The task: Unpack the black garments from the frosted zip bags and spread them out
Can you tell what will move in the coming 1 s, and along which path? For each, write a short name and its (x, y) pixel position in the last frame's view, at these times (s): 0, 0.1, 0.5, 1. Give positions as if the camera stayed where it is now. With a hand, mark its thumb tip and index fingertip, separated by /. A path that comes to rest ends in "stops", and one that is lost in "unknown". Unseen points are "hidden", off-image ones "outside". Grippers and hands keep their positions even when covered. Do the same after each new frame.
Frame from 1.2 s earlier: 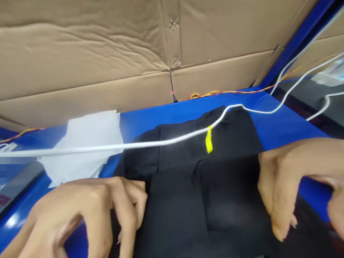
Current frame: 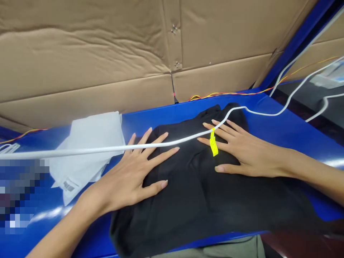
left hand: (169, 184)/(179, 150) (169, 183)/(179, 149) (169, 184)/(183, 157) (170, 168)/(172, 142)
right hand: (214, 169)/(199, 140) (215, 169)/(200, 141) (217, 138)/(211, 122) (216, 145)/(205, 124)

